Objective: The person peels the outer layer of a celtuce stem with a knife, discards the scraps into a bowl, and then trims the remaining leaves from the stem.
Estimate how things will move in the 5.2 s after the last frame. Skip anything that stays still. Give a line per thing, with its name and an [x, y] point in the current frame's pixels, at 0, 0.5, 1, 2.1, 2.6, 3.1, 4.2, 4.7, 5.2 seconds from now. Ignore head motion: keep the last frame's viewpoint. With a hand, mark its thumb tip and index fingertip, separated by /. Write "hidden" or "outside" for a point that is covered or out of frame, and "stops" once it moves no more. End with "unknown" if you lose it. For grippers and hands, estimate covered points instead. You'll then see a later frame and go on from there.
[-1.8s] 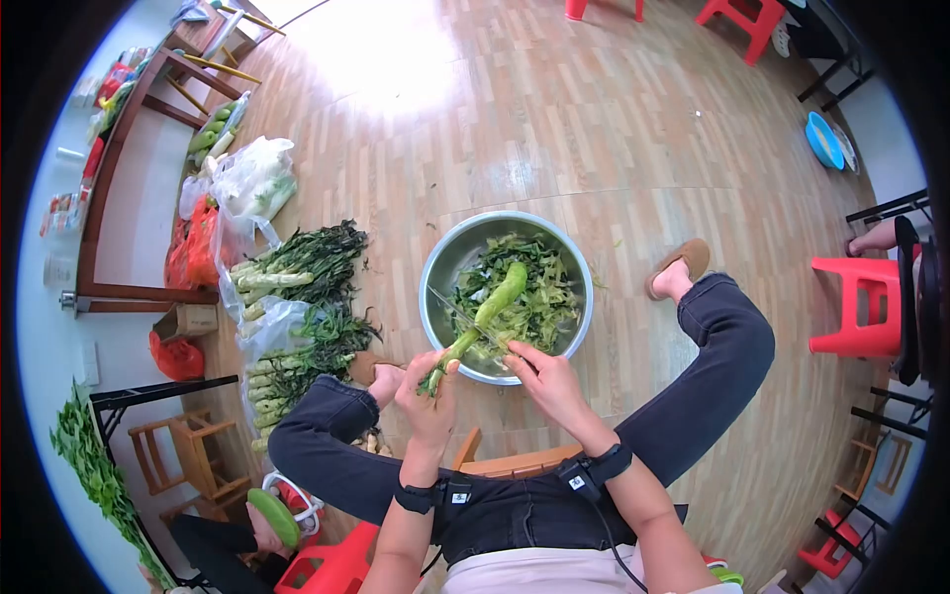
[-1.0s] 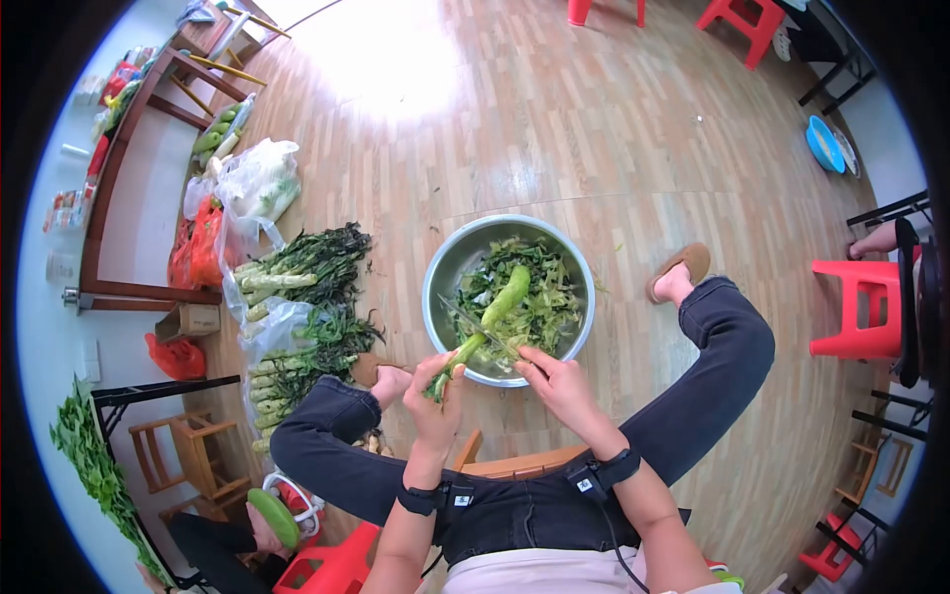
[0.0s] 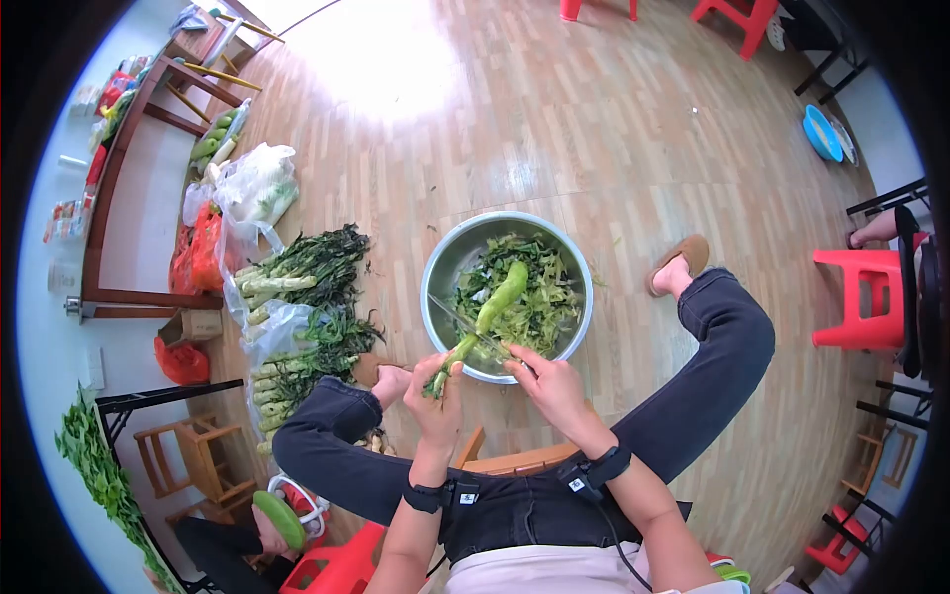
green celtuce stem: [482, 324] [485, 324] [477, 323] [481, 322] [480, 322] [496, 327] [469, 324] [464, 328] [471, 331]
steel kitchen knife: [475, 330] [476, 323] [470, 320] [536, 307] [471, 324] [493, 324] [522, 319] stops
left hand: [456, 365]/[446, 359] [459, 367]/[449, 359] [453, 367]/[443, 359] [451, 365]/[443, 355] [456, 354]/[458, 337] [464, 364]/[475, 346] [418, 344]/[446, 326] [432, 339]/[452, 321] [464, 351]/[460, 336]
right hand: [508, 368]/[511, 349] [508, 362]/[514, 343] [500, 357]/[506, 337] [531, 329]/[539, 304] [495, 363]/[498, 338] [508, 351]/[509, 327] [525, 337]/[530, 320] [524, 341]/[530, 328] [529, 357]/[531, 337]

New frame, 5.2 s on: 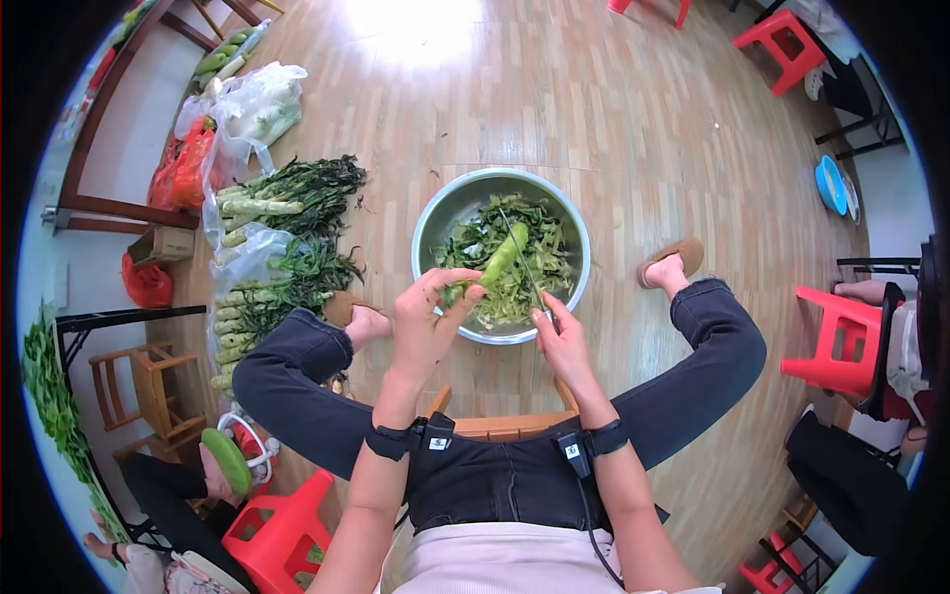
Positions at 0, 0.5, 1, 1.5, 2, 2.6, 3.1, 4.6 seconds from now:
green celtuce stem: [491, 272] [487, 270] [501, 278] [509, 275] [511, 272] [503, 279] [519, 257] [517, 273]
steel kitchen knife: [528, 273] [520, 304] [472, 281] [479, 268] [483, 266] [523, 283] [530, 251] [485, 277]
left hand: [480, 292]/[478, 275] [441, 273]/[456, 276] [451, 294]/[475, 290] [459, 301]/[482, 294] [462, 304]/[481, 295] [444, 320]/[450, 339] [442, 297]/[464, 290] [458, 311]/[472, 293]
right hand: [533, 314]/[535, 296] [527, 342]/[531, 307] [503, 351]/[511, 309] [506, 338]/[516, 295] [511, 330]/[521, 293] [604, 369]/[576, 308] [562, 317]/[557, 260] [516, 346]/[519, 310]

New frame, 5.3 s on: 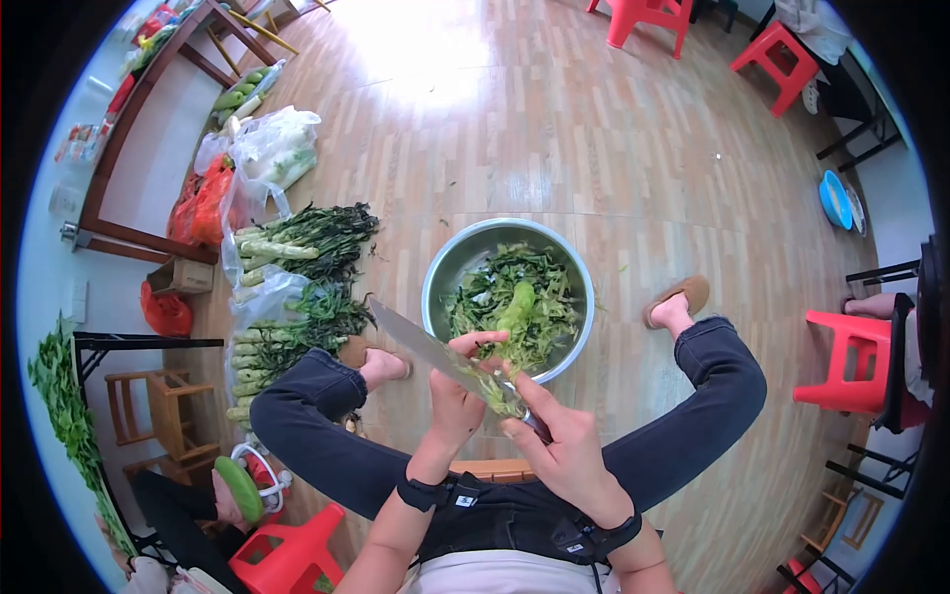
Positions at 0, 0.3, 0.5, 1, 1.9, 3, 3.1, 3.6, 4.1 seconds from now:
steel kitchen knife: [460, 368] [460, 355] [464, 355] [485, 332] [535, 324] [525, 308] [521, 354] [467, 358] [467, 363]
left hand: [502, 363]/[497, 338] [494, 374]/[500, 353] [503, 375]/[504, 353] [511, 378]/[513, 361] [500, 376]/[497, 358] [472, 373]/[467, 360] [478, 373]/[470, 362] [482, 377]/[480, 359] [484, 379]/[484, 361]
right hand: [504, 424]/[515, 368] [505, 417]/[519, 368] [507, 417]/[522, 369] [522, 403]/[534, 364] [563, 346]/[558, 410] [540, 370]/[545, 338] [528, 396]/[534, 353] [496, 425]/[504, 374] [502, 428]/[508, 376]

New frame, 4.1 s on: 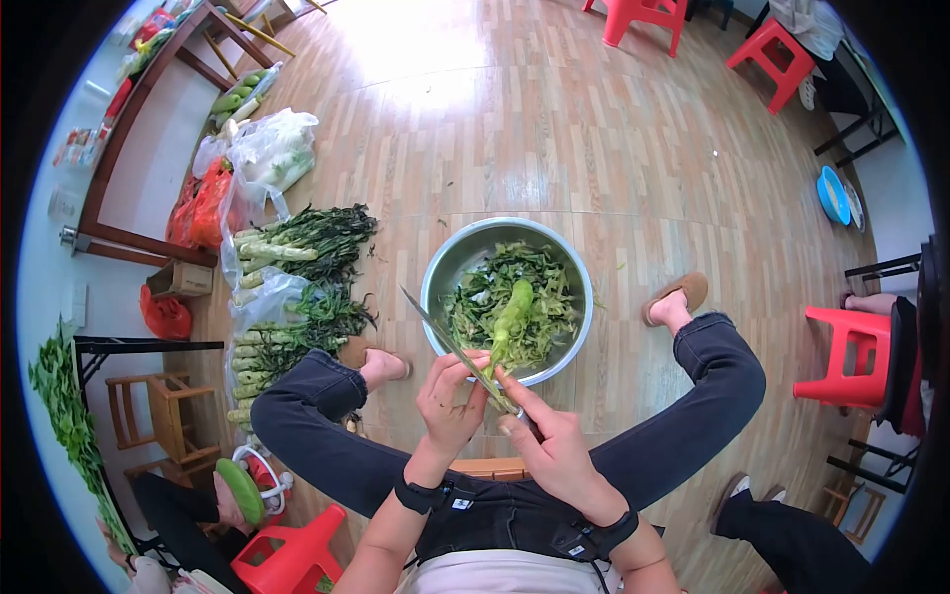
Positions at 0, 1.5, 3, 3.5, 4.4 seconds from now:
steel kitchen knife: [466, 359] [562, 314] [462, 340] [505, 336] [466, 333]
left hand: [483, 376]/[483, 358] [436, 361]/[429, 352] [471, 375]/[462, 366] [467, 374]/[461, 363] [462, 358]/[456, 351]
right hand: [501, 424]/[506, 373] [568, 364]/[556, 343] [489, 395]/[497, 351] [510, 372]/[516, 346] [486, 393]/[500, 351]

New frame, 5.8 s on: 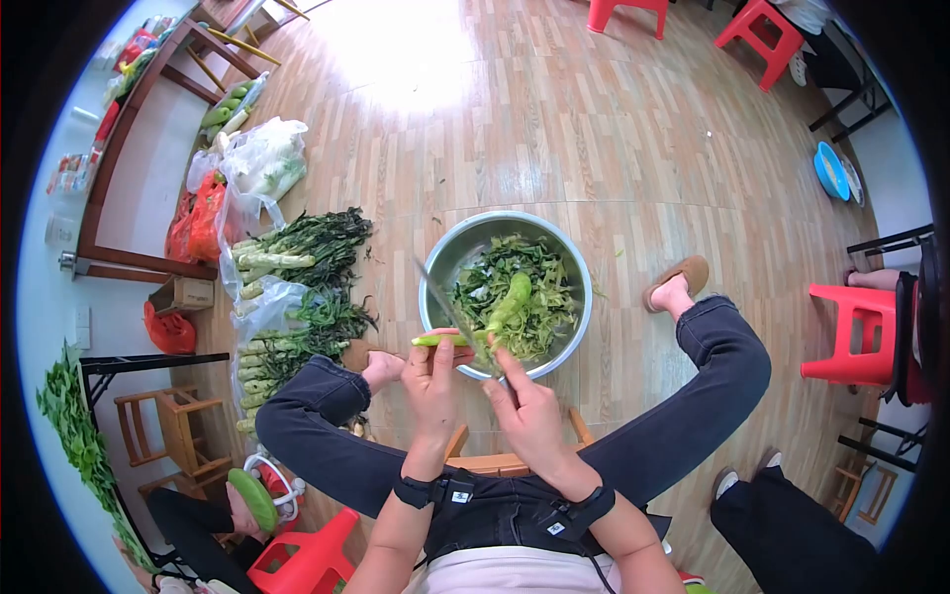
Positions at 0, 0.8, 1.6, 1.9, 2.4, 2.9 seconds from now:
steel kitchen knife: [463, 327] [461, 318] [536, 299] [473, 316] [463, 313] [473, 305]
right hand: [486, 386]/[496, 343] [485, 380]/[499, 340] [535, 345]/[542, 324] [493, 377]/[505, 339] [484, 379]/[499, 337] [491, 367]/[509, 326]

